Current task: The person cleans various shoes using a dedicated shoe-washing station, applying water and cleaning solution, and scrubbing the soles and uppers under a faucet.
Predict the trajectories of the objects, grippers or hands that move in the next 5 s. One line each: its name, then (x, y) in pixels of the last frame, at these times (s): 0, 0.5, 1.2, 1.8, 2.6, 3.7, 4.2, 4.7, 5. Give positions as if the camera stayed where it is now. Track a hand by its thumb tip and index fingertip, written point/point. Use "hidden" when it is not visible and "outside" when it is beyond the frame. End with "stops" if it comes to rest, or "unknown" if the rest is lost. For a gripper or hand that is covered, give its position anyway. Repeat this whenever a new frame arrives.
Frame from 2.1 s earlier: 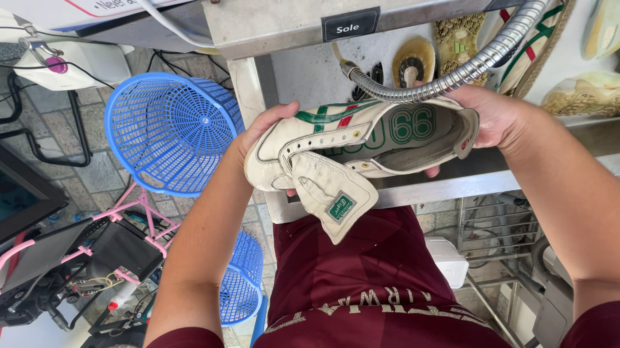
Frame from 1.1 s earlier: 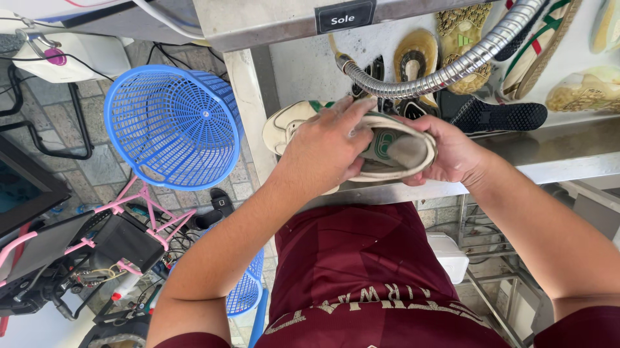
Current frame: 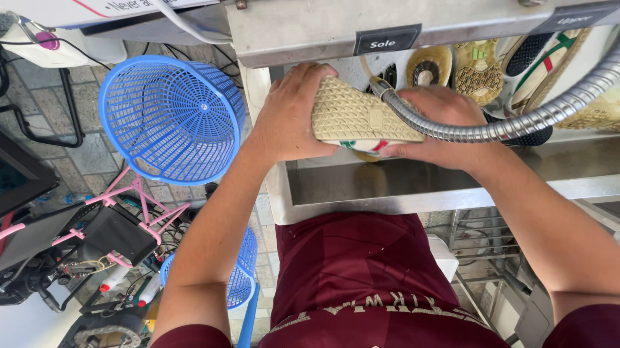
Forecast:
cream sneaker with green and red stripes: (368, 116) (345, 81) (343, 83) (341, 85) (353, 90) (335, 76) (342, 77) (346, 80) (378, 126)
left hand: (332, 144)/(333, 76) (321, 101)/(315, 66) (317, 83)/(317, 69) (316, 85)/(317, 73) (314, 125)/(297, 44) (308, 82)/(305, 51) (314, 85)/(311, 62) (318, 88)/(317, 62) (336, 150)/(331, 87)
right hand: (388, 154)/(396, 94) (362, 94)/(372, 57) (365, 63)/(372, 42) (355, 75)/(369, 46) (376, 116)/(407, 64) (353, 70)/(375, 36) (359, 68)/(381, 34) (360, 76)/(381, 46) (407, 148)/(427, 96)

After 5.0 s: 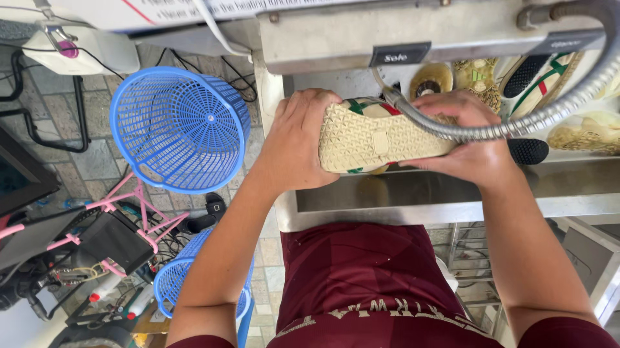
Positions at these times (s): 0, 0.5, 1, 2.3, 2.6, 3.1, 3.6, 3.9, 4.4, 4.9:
cream sneaker with green and red stripes: (380, 138) (489, 245) (557, 298) (450, 320) (476, 314) (531, 264) (542, 163) (547, 106) (518, 83) (533, 75)
left hand: (339, 160)/(337, 101) (415, 262)/(424, 208) (452, 298)/(444, 281) outside/(316, 311) outside/(326, 310) (359, 296)/(373, 236) (465, 203)/(496, 119) (479, 143)/(508, 63) (469, 96)/(459, 66) (480, 96)/(463, 66)
right hand: (406, 161)/(425, 112) (514, 249)/(569, 218) (572, 313)/outside (530, 323)/(518, 248) (557, 313)/(544, 236) (589, 289)/(596, 221) outside/(593, 130) outside/(573, 77) outside/(599, 18) outside

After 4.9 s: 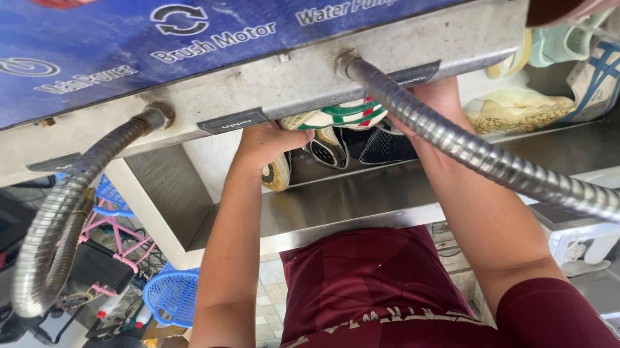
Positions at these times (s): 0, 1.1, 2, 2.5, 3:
cream sneaker with green and red stripes: (341, 114) (349, 114) (317, 202) (258, 310) outside
left hand: (310, 135)/(298, 104) (319, 124)/(309, 101) (268, 244)/(236, 193) (214, 332)/(159, 315) (194, 343)/(162, 337)
right hand: (428, 23)/(382, 15) (442, 20)/(382, 12) (358, 225)/(362, 155) (314, 342)/(322, 268) outside

